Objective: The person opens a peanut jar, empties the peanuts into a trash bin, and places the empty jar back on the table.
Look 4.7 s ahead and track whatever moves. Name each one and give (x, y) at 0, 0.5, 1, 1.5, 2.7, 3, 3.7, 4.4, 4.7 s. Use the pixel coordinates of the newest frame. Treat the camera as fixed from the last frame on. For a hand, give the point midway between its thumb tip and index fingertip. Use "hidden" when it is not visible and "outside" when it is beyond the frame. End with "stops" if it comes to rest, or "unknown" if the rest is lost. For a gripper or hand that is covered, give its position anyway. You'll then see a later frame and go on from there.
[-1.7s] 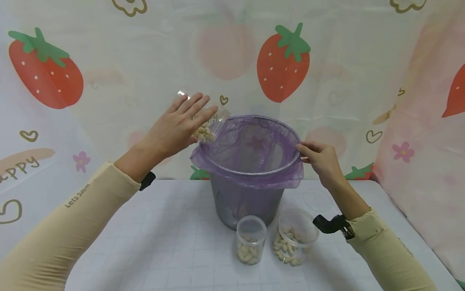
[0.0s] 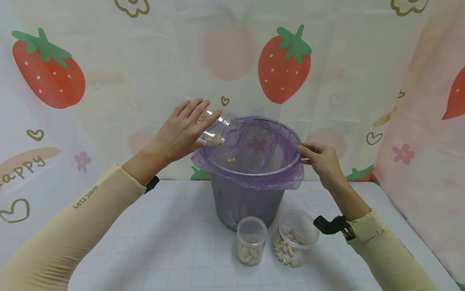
wide clear plastic tub: (209, 124) (207, 123) (207, 121) (215, 121) (210, 121) (208, 119) (192, 125) (171, 151) (171, 168)
left hand: (210, 131) (210, 131) (209, 127) (214, 125) (210, 125) (206, 124) (187, 132) (170, 154) (168, 170)

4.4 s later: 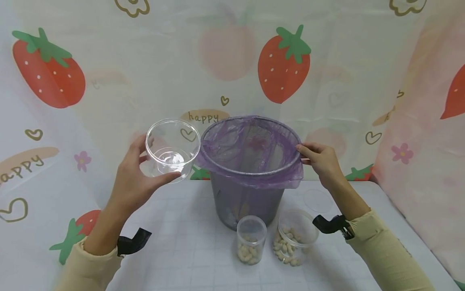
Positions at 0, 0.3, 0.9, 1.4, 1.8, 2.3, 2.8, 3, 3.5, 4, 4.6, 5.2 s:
wide clear plastic tub: (171, 150) (171, 167) (179, 195) (189, 216) (196, 226) (196, 232) (193, 237) stops
left hand: (170, 153) (168, 169) (175, 195) (184, 211) (191, 220) (190, 224) (187, 229) (186, 231) (186, 231) (186, 231) (184, 228) (184, 216)
right hand: (290, 146) (290, 146) (290, 146) (290, 146) (290, 146) (290, 146) (290, 146) (290, 147) (290, 147) (290, 147) (291, 150) (292, 168)

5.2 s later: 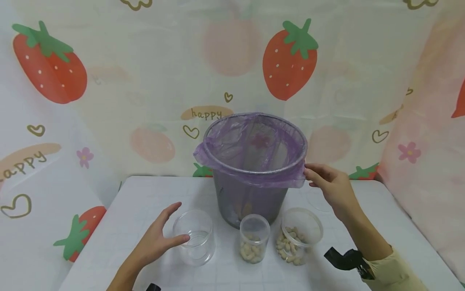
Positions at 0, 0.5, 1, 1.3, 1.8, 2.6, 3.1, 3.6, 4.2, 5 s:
left hand: (187, 213) (193, 211) (203, 211) (214, 215) (230, 222) (242, 228) stops
right hand: (296, 167) (299, 177) (286, 192) (281, 200) (268, 212) (254, 225) (251, 228) stops

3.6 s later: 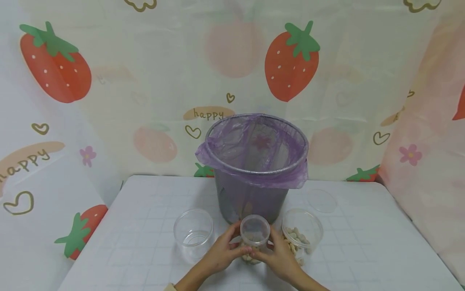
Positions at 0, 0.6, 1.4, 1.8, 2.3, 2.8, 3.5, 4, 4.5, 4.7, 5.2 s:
small clear peanut jar: (254, 244) (254, 244) (254, 245) (254, 245) (255, 241) (256, 233) (259, 224) stops
clear screw-on jar lid: (255, 229) (255, 230) (255, 230) (255, 230) (255, 225) (258, 216) (260, 202) stops
left hand: (245, 227) (245, 228) (245, 228) (246, 227) (246, 225) (247, 217) (250, 208) stops
right hand: (251, 230) (250, 230) (250, 230) (250, 231) (249, 229) (254, 221) (257, 211) (257, 211) (259, 210) (263, 205) (267, 189)

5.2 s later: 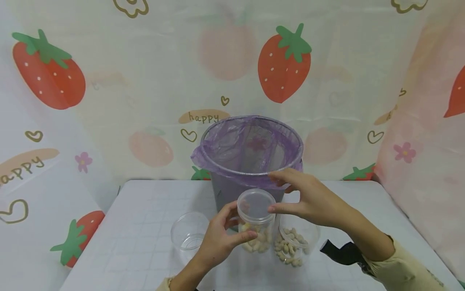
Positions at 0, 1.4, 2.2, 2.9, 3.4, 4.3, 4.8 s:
right hand: (262, 190) (245, 205) (241, 211) (243, 205) (247, 212) (244, 208) (243, 212)

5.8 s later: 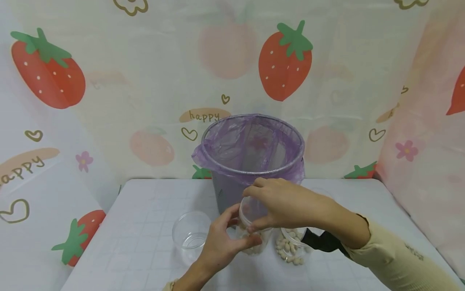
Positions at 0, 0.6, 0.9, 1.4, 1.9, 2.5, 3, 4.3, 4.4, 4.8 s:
clear screw-on jar lid: (256, 211) (260, 214) (261, 207) (261, 206) (261, 204) (265, 191) (270, 179) (286, 160) (288, 159) (297, 154)
right hand: (244, 209) (251, 213) (251, 207) (251, 204) (250, 203) (253, 191) (257, 180) (273, 159) (276, 157) (285, 154)

